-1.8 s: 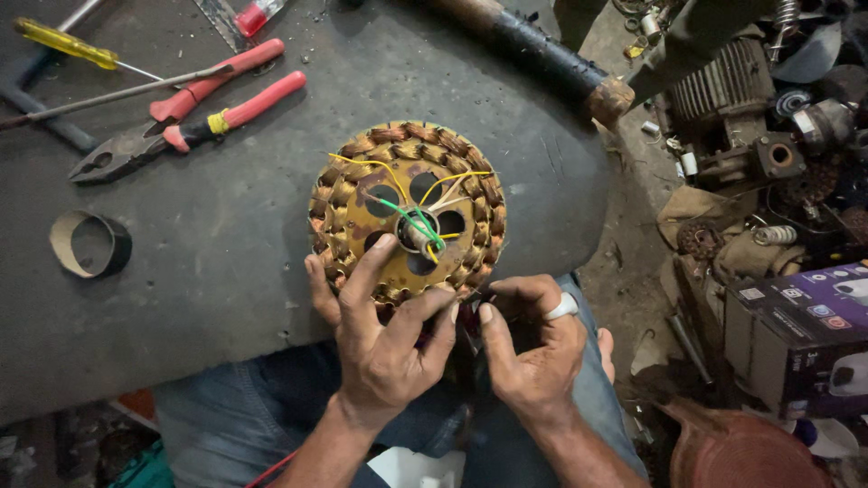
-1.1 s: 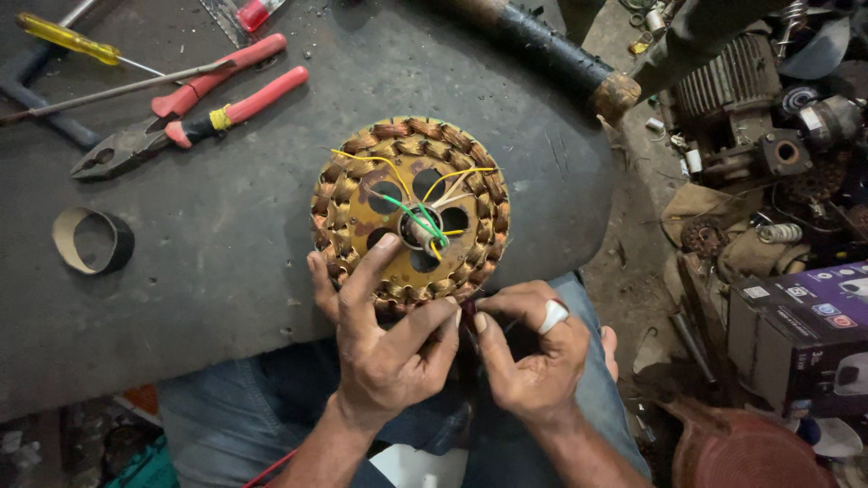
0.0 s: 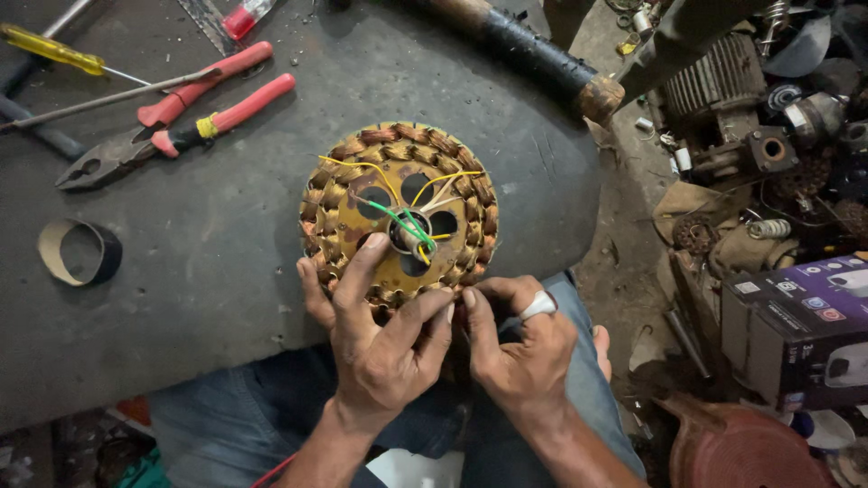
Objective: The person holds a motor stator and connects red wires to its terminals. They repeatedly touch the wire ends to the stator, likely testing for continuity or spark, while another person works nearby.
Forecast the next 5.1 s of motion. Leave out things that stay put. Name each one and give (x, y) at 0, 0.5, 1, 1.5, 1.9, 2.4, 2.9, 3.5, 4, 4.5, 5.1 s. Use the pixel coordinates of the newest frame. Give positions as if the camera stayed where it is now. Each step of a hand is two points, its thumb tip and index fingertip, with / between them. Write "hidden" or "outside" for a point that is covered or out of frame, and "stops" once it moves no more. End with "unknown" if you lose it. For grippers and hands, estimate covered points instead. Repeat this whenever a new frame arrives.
left hand: (453, 305)/(444, 293) (452, 305)/(443, 293) (454, 304)/(445, 292) (454, 305)/(446, 290) (453, 306)/(443, 293) (454, 323)/(443, 308) (455, 331)/(450, 321) (453, 337)/(447, 331) (436, 377)/(425, 365) outside outside
right hand: (471, 292)/(481, 291) (482, 295)/(489, 292) (476, 295)/(488, 292) (482, 289)/(487, 291) (488, 303)/(501, 294) (482, 304)/(492, 291) (489, 291)/(493, 285) (489, 290)/(500, 288) (512, 300)/(530, 278) (295, 482)/(282, 453) outside

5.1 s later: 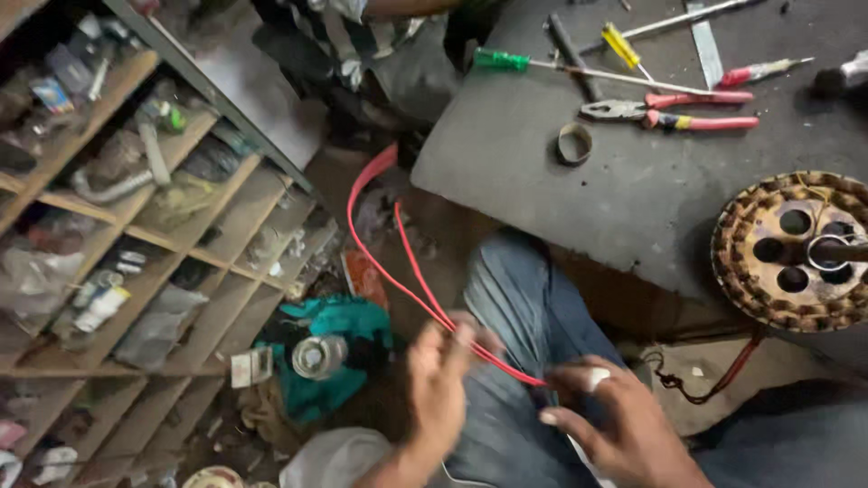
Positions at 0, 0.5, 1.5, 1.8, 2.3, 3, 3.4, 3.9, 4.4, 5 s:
red test wire: (407, 291) (634, 320) (612, 347) (636, 332) (693, 342) (667, 340) (698, 326) (708, 320) (656, 328) (689, 365)
red test wire: (431, 298) (653, 307) outside outside outside outside outside outside outside outside
left hand: (460, 341)/(472, 335) (616, 413)/(627, 383) (604, 371)/(609, 341) (637, 341)/(641, 320) (684, 350)/(696, 331) (719, 360)/(682, 335) (776, 362)/(704, 327) (764, 345)/(703, 321) (657, 338)/(653, 336) (683, 370)/(687, 352)
right hand: (544, 409)/(543, 370) (655, 372)/(627, 333) outside outside outside outside outside outside outside outside

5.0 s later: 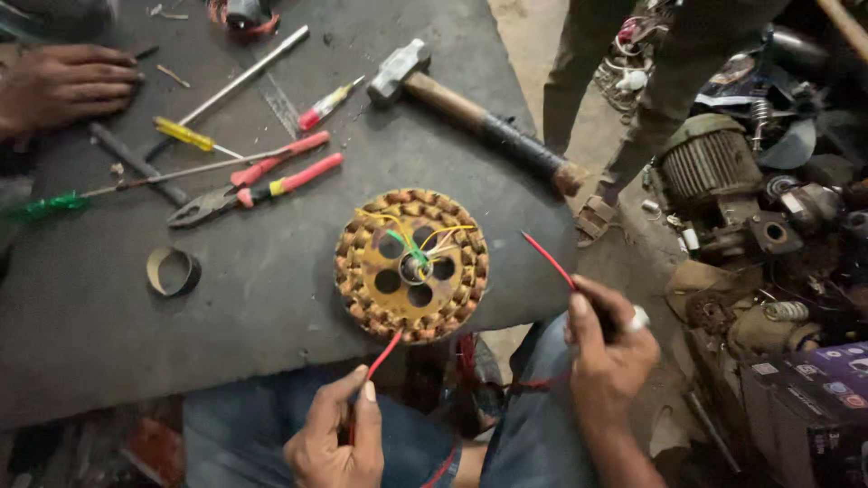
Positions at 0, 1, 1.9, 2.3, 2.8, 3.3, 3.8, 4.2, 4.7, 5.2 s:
red test wire: (366, 378) (364, 378) (361, 377) (364, 376) (366, 377) (368, 377) (371, 374) (371, 373) (395, 366) (395, 364)
red test wire: (572, 287) (537, 251) (536, 248) (534, 248) (538, 250) stops
left hand: (364, 387)/(359, 369) (366, 386)/(360, 372) (365, 387)/(358, 374) (367, 388)/(359, 374) (368, 390)/(359, 373) (366, 393)/(363, 374) (372, 385)/(364, 371) (374, 384)/(366, 370) (396, 377)/(388, 361) (396, 377)/(388, 362)
right hand: (576, 297)/(575, 282) (539, 257)/(535, 248) (537, 255)/(536, 244) stops

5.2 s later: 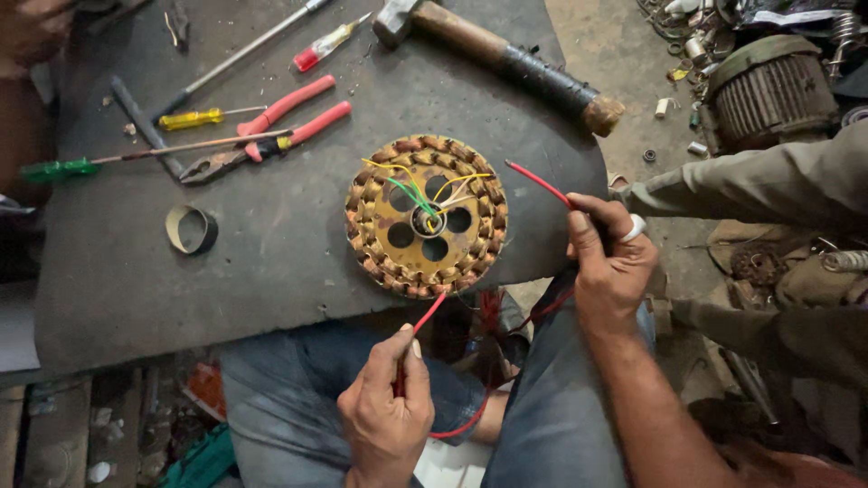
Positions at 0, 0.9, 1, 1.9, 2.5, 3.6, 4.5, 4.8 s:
red test wire: (412, 332) (433, 349) (435, 348) (430, 331) (435, 349) (435, 349) (435, 319) (433, 313)
left hand: (413, 345)/(404, 330) (432, 363)/(424, 344) (434, 363)/(427, 343) (431, 347)/(423, 328) (435, 364)/(426, 345) (436, 361)/(429, 343) (435, 334)/(428, 317) (434, 325)/(427, 311)

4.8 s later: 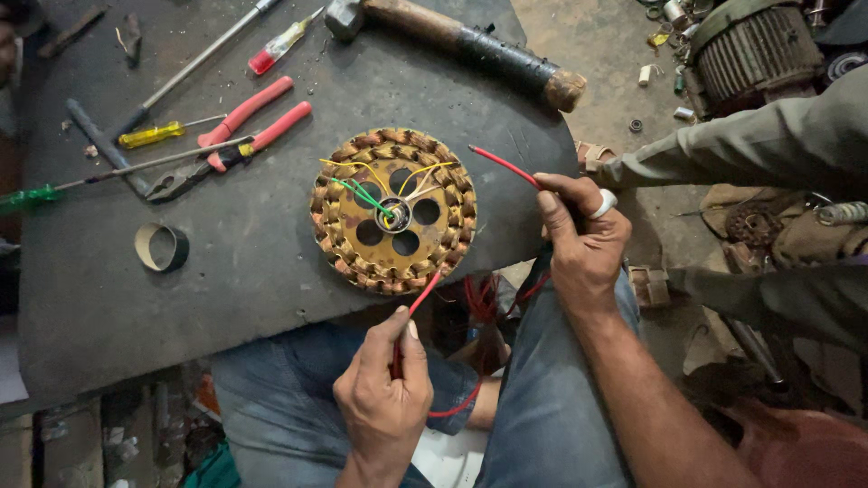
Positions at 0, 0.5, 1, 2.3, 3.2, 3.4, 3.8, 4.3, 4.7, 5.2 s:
red test wire: (538, 186) (539, 185) (542, 185) (538, 252) (528, 273) (528, 269) (530, 281) stops
right hand: (540, 195)/(538, 181) (541, 193)/(538, 181) (544, 194)/(542, 181) (553, 260)/(545, 251) (543, 276)/(534, 268) (541, 274)/(533, 265) (546, 285)/(536, 278) stops

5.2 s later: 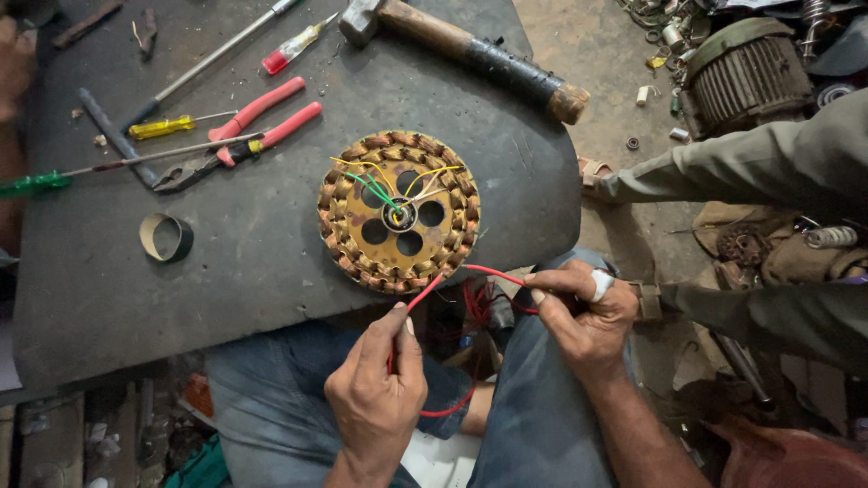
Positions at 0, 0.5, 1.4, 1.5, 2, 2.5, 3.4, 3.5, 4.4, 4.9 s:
red test wire: (408, 310) (409, 309) (407, 311) (406, 310) (402, 316) (401, 330) (387, 348) (388, 347) stops
red test wire: (528, 285) (528, 283) (517, 297) (515, 297) (508, 301) (491, 298) stops
left hand: (405, 324)/(398, 307) (406, 326)/(401, 306) (403, 327)/(398, 308) (404, 326)/(398, 307) (400, 332)/(391, 313) (398, 345)/(390, 326) (386, 361)/(378, 346) (387, 361)/(378, 345) (392, 362)/(385, 346) (393, 360)/(385, 346)
right hand: (544, 290)/(534, 284) (546, 289)/(536, 281) (525, 304)/(524, 293) (524, 303)/(523, 293) (515, 309)/(514, 297) (497, 310)/(497, 295) (498, 300)/(499, 288) (498, 302)/(498, 289) stops

